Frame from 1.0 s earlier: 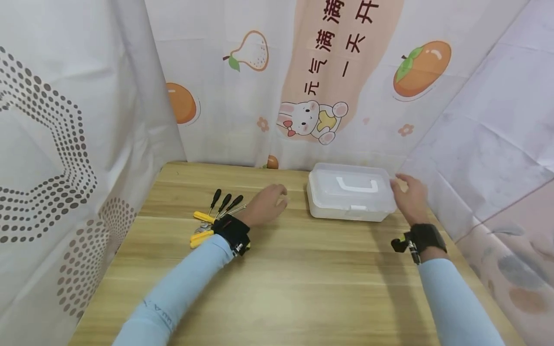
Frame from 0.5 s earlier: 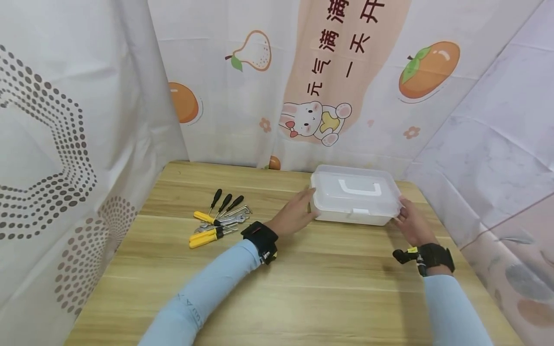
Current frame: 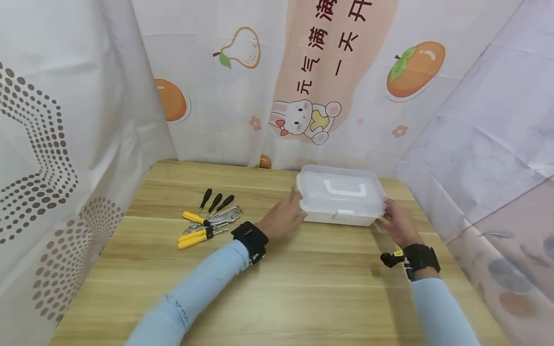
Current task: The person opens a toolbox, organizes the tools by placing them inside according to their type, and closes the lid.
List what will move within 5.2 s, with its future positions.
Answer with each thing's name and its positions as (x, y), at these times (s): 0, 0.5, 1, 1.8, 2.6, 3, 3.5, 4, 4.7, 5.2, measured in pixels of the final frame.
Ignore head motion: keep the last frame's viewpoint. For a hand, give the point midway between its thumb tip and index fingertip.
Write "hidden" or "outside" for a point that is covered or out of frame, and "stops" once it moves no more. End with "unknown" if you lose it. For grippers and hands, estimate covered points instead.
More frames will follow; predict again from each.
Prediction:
white plastic toolbox with clear lid: (341, 196) (323, 207) (304, 226) (304, 230) stops
left hand: (309, 204) (293, 211) (269, 232) (272, 241) (274, 241) (274, 241) (275, 241) (275, 241) (270, 238) (264, 238)
right hand: (389, 199) (371, 211) (359, 230) (326, 268) (313, 263) (314, 263) (316, 268) (316, 281) (318, 278) (349, 253)

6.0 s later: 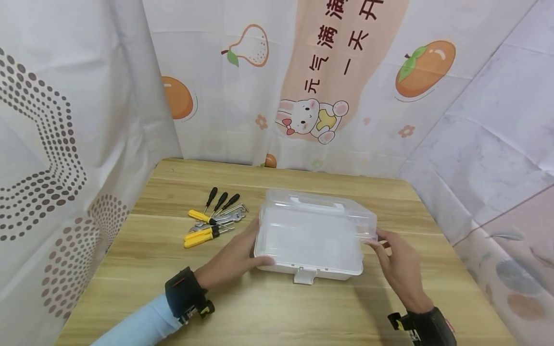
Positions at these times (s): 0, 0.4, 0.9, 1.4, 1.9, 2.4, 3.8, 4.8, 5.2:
left hand: (273, 238) (270, 243) (271, 245) (272, 246) (272, 247) (272, 248) (204, 246) (198, 238) (206, 234)
right hand: (377, 238) (380, 212) (364, 186) (356, 186) (351, 200) (351, 207) (369, 258) stops

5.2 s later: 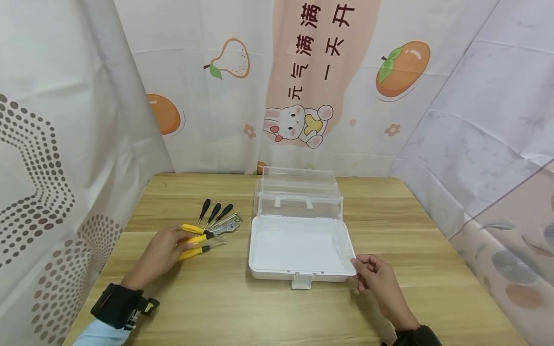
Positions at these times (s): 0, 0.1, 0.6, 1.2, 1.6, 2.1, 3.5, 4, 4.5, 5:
yellow-handled screwdriver: (202, 237) (203, 236) (208, 229) (214, 231) (215, 228) (220, 226) (233, 229) (237, 229) (242, 228) (247, 228)
left hand: (195, 244) (196, 243) (202, 235) (208, 238) (209, 235) (214, 234) (227, 234) (231, 235) (236, 235) (240, 234)

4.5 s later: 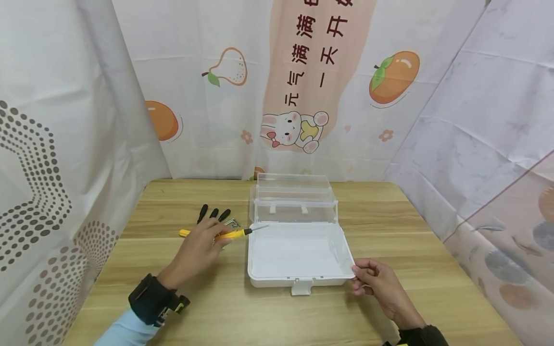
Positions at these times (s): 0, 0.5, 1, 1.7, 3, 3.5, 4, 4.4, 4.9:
yellow-handled screwdriver: (241, 233) (245, 232) (248, 233) (249, 235) (259, 239) (261, 240) (266, 243) (270, 246) (273, 249)
left hand: (235, 239) (238, 238) (241, 239) (242, 240) (252, 245) (254, 246) (259, 248) (263, 251) (267, 254)

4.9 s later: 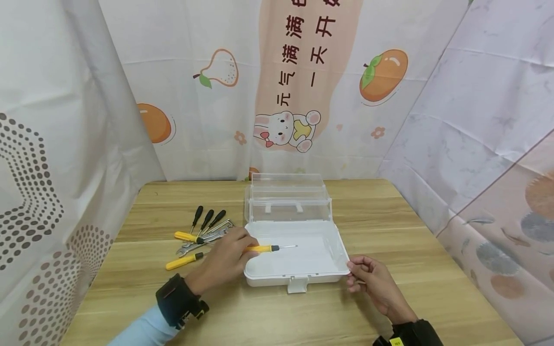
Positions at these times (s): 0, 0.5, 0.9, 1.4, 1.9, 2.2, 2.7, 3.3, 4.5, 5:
yellow-handled screwdriver: (268, 248) (274, 253) (277, 255) (278, 258) (279, 264) (279, 265) (273, 271) (273, 266) stops
yellow-handled screwdriver: (191, 258) (191, 258) (191, 258) (191, 258) (191, 258) (191, 258) (191, 258) (191, 258) (204, 247) (212, 242)
left hand: (262, 253) (267, 255) (270, 258) (272, 262) (274, 268) (273, 269) (272, 268) (194, 261) (190, 264) (195, 254)

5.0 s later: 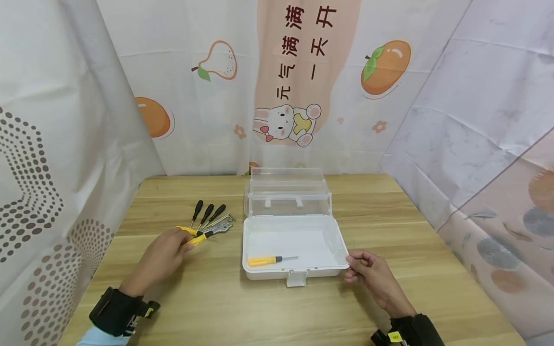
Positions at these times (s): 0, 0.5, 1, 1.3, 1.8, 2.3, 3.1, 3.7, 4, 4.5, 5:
yellow-handled screwdriver: (202, 237) (205, 234) (209, 233) (212, 232) (215, 232) (216, 231) (218, 231) (219, 231) stops
left hand: (194, 248) (198, 241) (203, 241) (205, 240) (209, 240) (210, 239) (212, 238) (214, 238) stops

